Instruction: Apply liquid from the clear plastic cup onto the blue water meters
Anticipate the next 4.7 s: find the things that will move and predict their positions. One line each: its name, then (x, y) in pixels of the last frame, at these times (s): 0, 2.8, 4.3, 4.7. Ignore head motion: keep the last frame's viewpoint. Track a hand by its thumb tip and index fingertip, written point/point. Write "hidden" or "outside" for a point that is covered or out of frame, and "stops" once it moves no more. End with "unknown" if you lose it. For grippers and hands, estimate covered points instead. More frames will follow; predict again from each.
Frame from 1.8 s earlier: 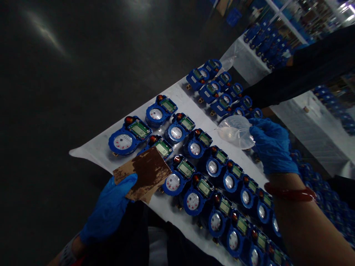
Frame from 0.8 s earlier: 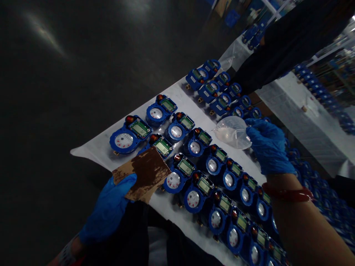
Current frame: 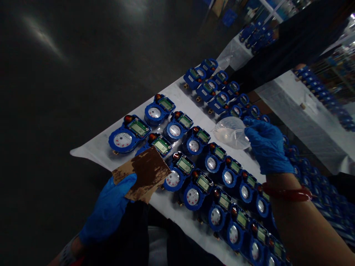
stained brown cardboard piece: (142, 174) (149, 175) stops
left hand: (125, 191)/(133, 177) (131, 190)/(140, 178) (133, 188)/(141, 174) (133, 188)/(141, 174)

